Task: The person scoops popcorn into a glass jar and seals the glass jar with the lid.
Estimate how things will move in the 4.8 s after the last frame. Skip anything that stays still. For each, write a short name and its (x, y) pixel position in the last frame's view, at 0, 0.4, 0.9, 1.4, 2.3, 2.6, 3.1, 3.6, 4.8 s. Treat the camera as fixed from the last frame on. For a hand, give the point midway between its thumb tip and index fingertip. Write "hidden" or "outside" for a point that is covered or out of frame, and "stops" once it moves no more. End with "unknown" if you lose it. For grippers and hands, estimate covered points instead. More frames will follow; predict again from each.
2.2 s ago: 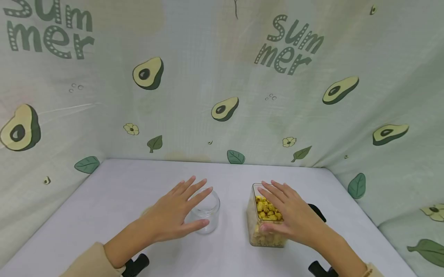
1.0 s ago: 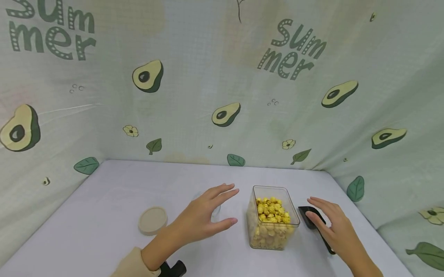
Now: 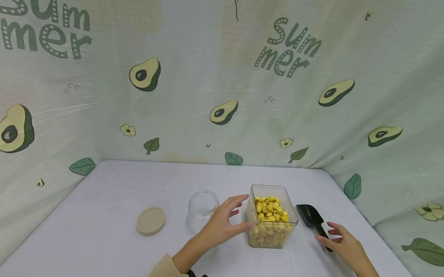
black plastic scoop: (314, 221) (314, 221) (315, 220) (314, 219) (315, 218) (316, 217) (316, 206) (319, 196) (305, 188)
right hand: (327, 233) (326, 239) (328, 244) (331, 245) (336, 238) (338, 232) (339, 220) (343, 204) (323, 186)

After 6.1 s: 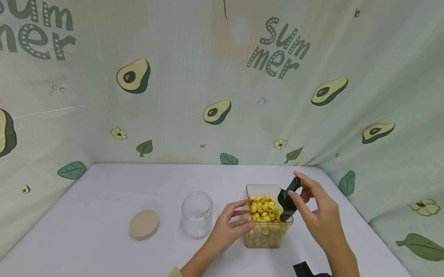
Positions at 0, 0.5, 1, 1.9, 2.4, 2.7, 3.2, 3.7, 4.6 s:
black plastic scoop: (289, 198) (287, 207) (281, 209) (282, 209) (278, 210) (277, 211) (276, 215) (278, 214) (279, 212)
right hand: (297, 188) (296, 196) (286, 198) (294, 197) (296, 197) (293, 200) (296, 202) (299, 205) (301, 202)

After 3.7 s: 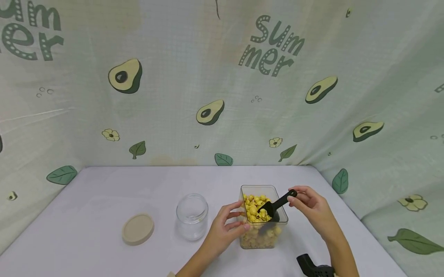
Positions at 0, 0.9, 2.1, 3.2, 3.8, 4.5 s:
black plastic scoop: (273, 207) (274, 205) (270, 205) (269, 204) (269, 199) (269, 196)
scoopful of yellow popcorn: hidden (262, 213) (259, 211) (256, 207) (257, 202) (257, 196)

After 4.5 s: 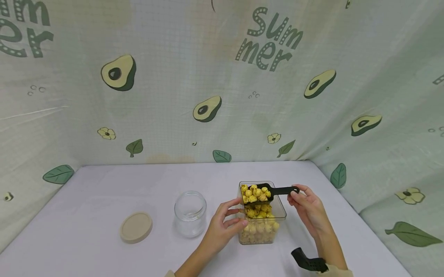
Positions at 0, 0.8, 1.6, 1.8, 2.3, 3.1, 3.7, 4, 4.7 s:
black plastic scoop: (268, 192) (269, 192) (274, 191) (276, 189) (281, 186) (281, 180) (278, 178) (275, 178) (262, 178)
scoopful of yellow popcorn: (256, 193) (257, 193) (261, 192) (262, 190) (267, 186) (268, 179) (264, 176) (260, 176) (246, 177)
right hand: (296, 193) (297, 192) (302, 190) (304, 190) (309, 187) (312, 184) (308, 183) (306, 182) (295, 182)

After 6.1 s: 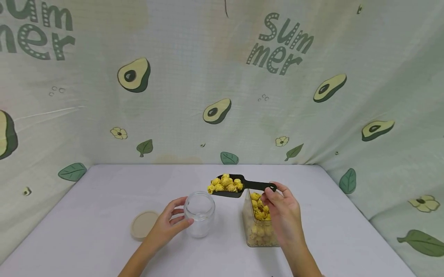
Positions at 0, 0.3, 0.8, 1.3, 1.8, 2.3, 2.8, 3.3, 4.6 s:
black plastic scoop: (239, 185) (237, 185) (234, 184) (229, 188) (226, 191) (225, 192) (228, 190) (239, 186) (278, 176)
scoopful of yellow popcorn: (225, 184) (222, 183) (220, 183) (215, 189) (199, 223) stops
right hand: (271, 189) (267, 187) (264, 185) (257, 185) (250, 189) (249, 189) (254, 187) (268, 183) (314, 175)

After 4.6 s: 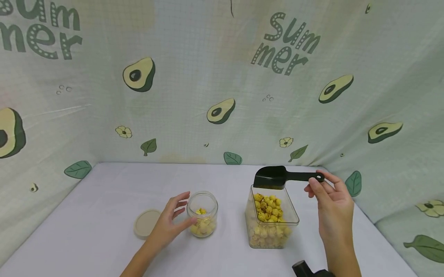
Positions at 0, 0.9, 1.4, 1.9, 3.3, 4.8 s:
black plastic scoop: (282, 177) (301, 177) (301, 180) (295, 185) (282, 198) (281, 197)
left hand: (193, 207) (252, 215) (258, 211) stops
right hand: (319, 177) (340, 177) (337, 177) (318, 179) (286, 188) (298, 186)

